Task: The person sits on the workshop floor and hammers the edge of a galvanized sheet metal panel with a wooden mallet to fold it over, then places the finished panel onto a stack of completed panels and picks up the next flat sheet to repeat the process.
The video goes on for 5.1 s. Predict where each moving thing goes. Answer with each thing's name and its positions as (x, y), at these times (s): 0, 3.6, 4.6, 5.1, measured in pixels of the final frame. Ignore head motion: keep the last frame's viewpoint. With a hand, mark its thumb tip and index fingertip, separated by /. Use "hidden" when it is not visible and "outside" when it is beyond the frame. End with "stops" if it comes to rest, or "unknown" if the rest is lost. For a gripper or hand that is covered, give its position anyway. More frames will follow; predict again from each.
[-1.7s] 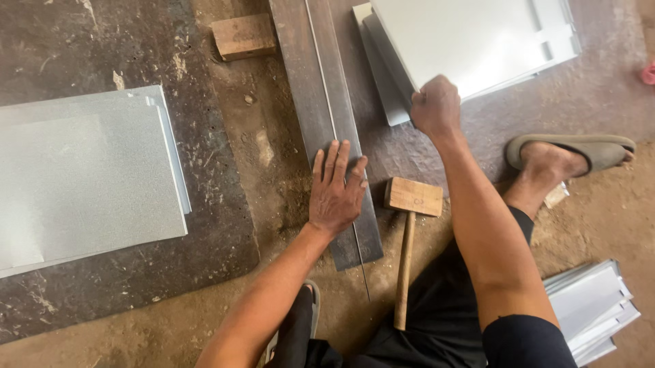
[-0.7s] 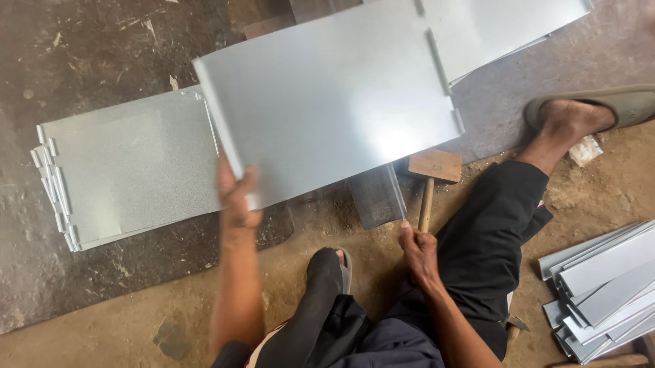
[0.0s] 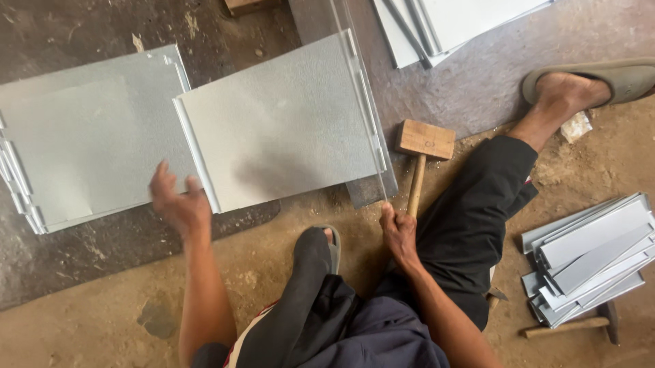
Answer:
galvanized sheet metal panel: (281, 121) (268, 151) (276, 129) (279, 128)
wooden mallet: (422, 162) (406, 182) (368, 50) (363, 50)
thin metal rod: (359, 100) (364, 138) (352, 110) (344, 105)
left hand: (194, 175)/(169, 161) (378, 116)/(372, 100) (384, 119)/(366, 93) (387, 117)/(371, 92)
right hand: (385, 204)/(384, 228) (416, 231)/(420, 247) (388, 110)/(395, 128) (389, 112)/(398, 128)

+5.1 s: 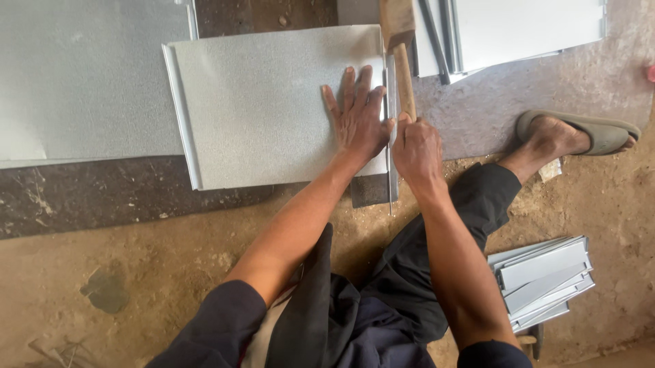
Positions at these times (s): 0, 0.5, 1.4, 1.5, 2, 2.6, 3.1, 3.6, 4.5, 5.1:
wooden mallet: (400, 51) (407, 57) (434, 77) (419, 95) (413, 109) (404, 151) (414, 115) (413, 95) (411, 141) (410, 115)
left hand: (393, 121)/(383, 92) (393, 123)/(382, 92) (375, 128)/(374, 85) (368, 126)/(367, 66) (365, 126)/(367, 50) (365, 129)/(365, 57) (365, 128)/(366, 50) stops
right hand: (401, 118)/(404, 135) (406, 119)/(399, 144) (418, 142)/(406, 167) (410, 159)/(403, 182) (401, 171)/(402, 196) (403, 208)/(400, 223) (407, 180)/(404, 204) (408, 162)/(408, 186) (411, 198)/(400, 220) (407, 181)/(406, 202)

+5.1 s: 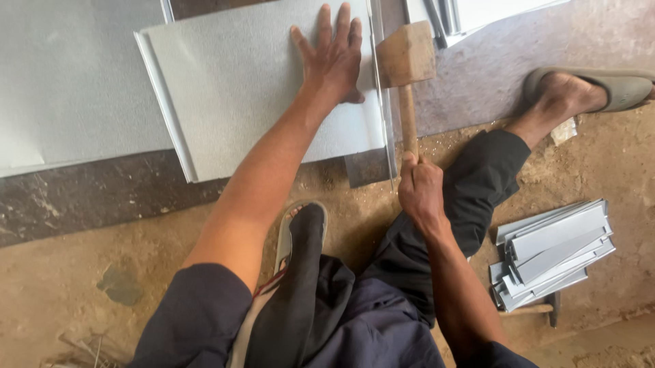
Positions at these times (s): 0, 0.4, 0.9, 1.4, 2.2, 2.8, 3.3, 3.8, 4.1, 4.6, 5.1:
galvanized sheet metal panel: (262, 87) (265, 86) (265, 84) (269, 83) (266, 90) (283, 90) (278, 88) (297, 89) (292, 76) (295, 78) (291, 83)
wooden mallet: (406, 87) (432, 64) (420, 89) (395, 115) (378, 158) (376, 166) (368, 134) (366, 104) (364, 79) (355, 37) (374, 21)
left hand: (359, 104)/(355, 20) (359, 103)/(354, 20) (361, 100)/(353, 17) (298, 168)/(309, 167) (332, 155)/(331, 143) (349, 145)/(343, 144) (352, 151)/(346, 160) (354, 155)/(348, 170) (349, 155)/(345, 159) (355, 158)/(349, 154) (347, 156)/(347, 154)
right hand: (407, 157)/(408, 179) (412, 135)/(411, 153) (411, 154)/(412, 180) (394, 172)/(397, 194) (376, 220)/(371, 230) (379, 225)/(373, 231) (372, 205)/(372, 222) (370, 173)/(370, 191) (370, 156)/(368, 177) (365, 117)/(363, 139) (369, 91)/(365, 112)

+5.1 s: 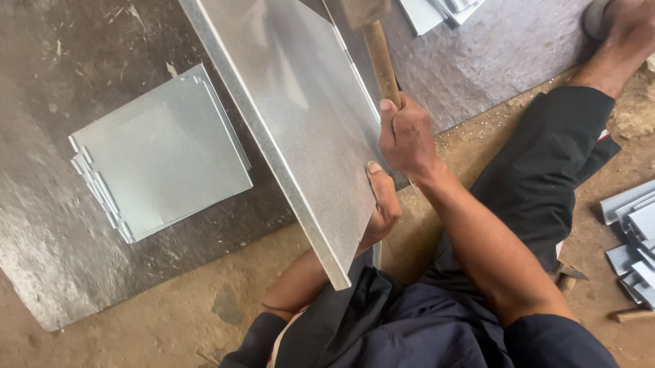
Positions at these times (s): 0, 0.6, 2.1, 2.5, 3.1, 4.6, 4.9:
galvanized sheet metal panel: (302, 118) (303, 123) (289, 132) (288, 129) (296, 111) (363, 80) (236, 104)
wooden mallet: (374, 33) (425, 116) (439, 128) (438, 152) (464, 131) stops
thin metal rod: (363, 87) (363, 87) (363, 87) (363, 87) (363, 87) (476, 223) (569, 203)
left hand: (367, 167)/(366, 166) (301, 181)/(326, 192) (383, 117)/(351, 70) (379, 117)/(349, 57) (403, 109)/(390, 69) (334, 124)/(324, 111) (215, 111)/(227, 103)
right hand: (383, 99)/(388, 118) (442, 178)/(450, 202) (455, 189)/(453, 203) (462, 207)/(462, 223) (480, 167)/(491, 152) (549, 236)/(570, 261) outside

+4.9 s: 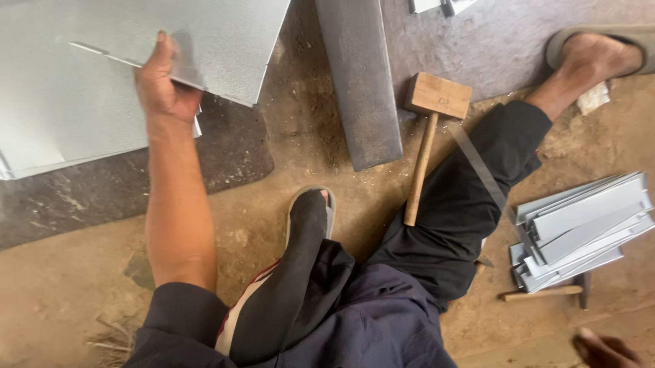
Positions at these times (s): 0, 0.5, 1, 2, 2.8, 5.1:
galvanized sheet metal panel: (189, 31) (265, 89) (270, 74) (261, 82) (257, 82) hidden
wooden mallet: (432, 123) (432, 123) (432, 123) (432, 123) (428, 122) (407, 150)
thin metal rod: (501, 204) (493, 156) (420, 131) (371, 86) (374, 92) hidden
left hand: (161, 30)/(176, 25) (171, 95)/(168, 100) (355, 135)/(358, 114) (356, 76)/(371, 35) (362, 72)/(366, 49) unknown
right hand: (555, 303)/(558, 327) (519, 251)/(510, 268) (465, 141)/(485, 157) (374, 177)/(365, 193) (410, 159)/(405, 176) (412, 201)/(411, 213)

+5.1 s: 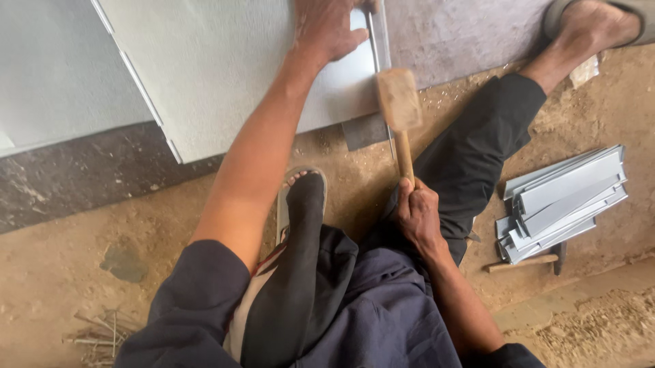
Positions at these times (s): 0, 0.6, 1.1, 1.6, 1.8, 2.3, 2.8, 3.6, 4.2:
galvanized sheet metal panel: hidden (237, 55) (240, 55) (246, 53) (247, 54) (252, 54) (250, 51) (254, 53) (246, 52)
wooden mallet: (400, 128) (420, 114) (401, 120) (419, 24) outside outside (402, 3) outside (405, 38)
thin metal rod: hidden (372, 59) (369, 53) (367, 42) (368, 41) (372, 37) (373, 38) (372, 42) (374, 46)
right hand: (405, 180)/(402, 193) (412, 171)/(396, 189) (399, 177)/(395, 193) (407, 115)/(399, 137) (389, 68)/(392, 93) (400, 42)/(401, 70) (407, 82)/(408, 111) (408, 50)/(405, 86) (404, 121)/(401, 145)

